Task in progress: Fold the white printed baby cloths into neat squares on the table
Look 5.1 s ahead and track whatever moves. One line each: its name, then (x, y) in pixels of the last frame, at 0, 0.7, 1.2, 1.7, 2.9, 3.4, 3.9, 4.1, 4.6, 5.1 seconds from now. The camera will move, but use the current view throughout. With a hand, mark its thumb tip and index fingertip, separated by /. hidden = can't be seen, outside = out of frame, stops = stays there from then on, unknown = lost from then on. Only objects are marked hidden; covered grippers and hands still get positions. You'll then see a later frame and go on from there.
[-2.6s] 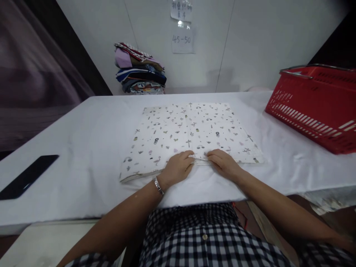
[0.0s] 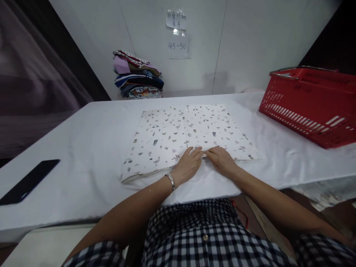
white printed baby cloth: (187, 133) (187, 134) (188, 134) (185, 135) (179, 129) (179, 129) (179, 129) (179, 129) (179, 129) (178, 131)
left hand: (200, 161)/(202, 162) (200, 162)/(201, 162) (184, 162)/(189, 159) (188, 162)/(195, 157) (198, 160)/(201, 162) stops
right hand: (209, 157)/(203, 154) (208, 161)/(202, 157) (210, 160)/(203, 156) (208, 162)/(203, 160) (261, 148)/(263, 156) (256, 150)/(260, 153) (257, 151)/(261, 152) (257, 144)/(260, 146) (251, 152)/(259, 155) (256, 148)/(260, 151)

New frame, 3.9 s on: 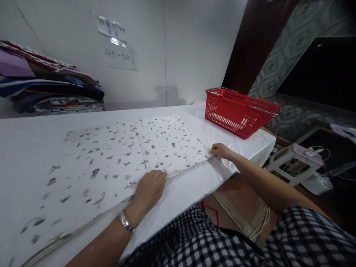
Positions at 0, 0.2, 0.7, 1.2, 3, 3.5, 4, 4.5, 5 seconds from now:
white printed baby cloth: (131, 150) (131, 150) (130, 150) (129, 153) (140, 152) stops
right hand: (211, 153)/(213, 153) (209, 147)/(211, 148) (207, 155)/(213, 156) (209, 150)/(212, 153) (170, 128)/(173, 124) (169, 126)/(171, 122) (158, 155)/(151, 146) (152, 176)/(140, 169) (149, 191)/(136, 182)

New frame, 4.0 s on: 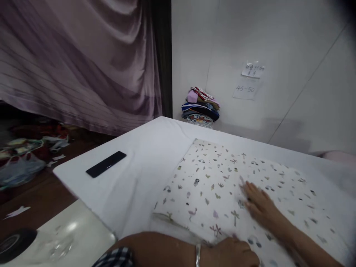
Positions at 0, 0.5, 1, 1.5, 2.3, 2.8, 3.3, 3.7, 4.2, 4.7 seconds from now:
white printed baby cloth: (236, 189) (236, 189) (236, 189) (247, 202) (246, 203) (246, 203) (246, 205) (246, 206) (246, 207) (243, 205)
right hand: (249, 202)/(245, 185) (238, 227)/(229, 205) (232, 247)/(222, 218) (221, 265)/(213, 241) (220, 262)/(212, 245) (222, 261)/(211, 243) (221, 260)/(211, 243) (221, 261)/(210, 246) (220, 262)/(209, 247) (220, 264)/(209, 252)

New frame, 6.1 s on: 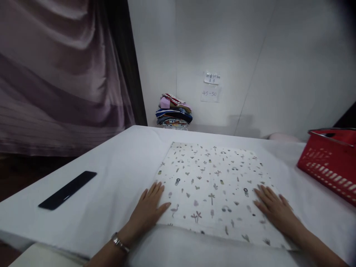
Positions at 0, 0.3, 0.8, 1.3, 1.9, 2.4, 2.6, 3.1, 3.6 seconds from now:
left hand: (167, 204)/(164, 187) (165, 202)/(163, 186) (157, 228)/(162, 212) (152, 195)/(149, 187) (155, 196)/(150, 194) (148, 187)/(152, 191) (154, 186)/(154, 192) (151, 185)/(150, 195) (154, 186)/(150, 192)
right hand: (254, 206)/(251, 192) (264, 206)/(262, 193) (276, 239)/(266, 218) (236, 212)/(230, 193) (207, 195)/(207, 182) (207, 197)/(207, 183) (208, 197)/(207, 184) (208, 197)/(207, 184) (207, 187)/(207, 176)

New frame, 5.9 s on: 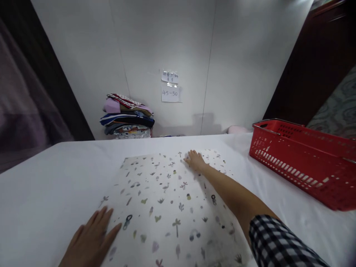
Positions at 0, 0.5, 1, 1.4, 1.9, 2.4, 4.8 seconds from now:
white printed baby cloth: (175, 199) (175, 199) (175, 199) (175, 199) (175, 199) (174, 201) (193, 184)
right hand: (185, 159)/(188, 153) (196, 154)/(200, 149) (204, 154)/(208, 153) (195, 163)/(197, 158) (171, 204)/(173, 186) (164, 196)/(164, 185) (187, 132)/(186, 132)

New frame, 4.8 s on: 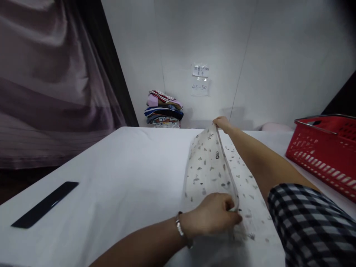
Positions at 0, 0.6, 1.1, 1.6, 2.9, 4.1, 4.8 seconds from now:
white printed baby cloth: (214, 171) (225, 173) (227, 176) (231, 180) (222, 182) (223, 188) (223, 188)
left hand: (240, 219)/(229, 216) (289, 216)/(279, 214) (295, 217)/(290, 220) (283, 234)/(283, 228) (192, 199)/(187, 188) (191, 198)/(189, 191) (191, 198)/(190, 193)
right hand: (213, 123)/(212, 124) (238, 134)/(235, 132) (245, 140)/(241, 138) (237, 153)/(236, 147) (264, 223)/(265, 206) (247, 163)/(249, 162) (241, 158)/(245, 162)

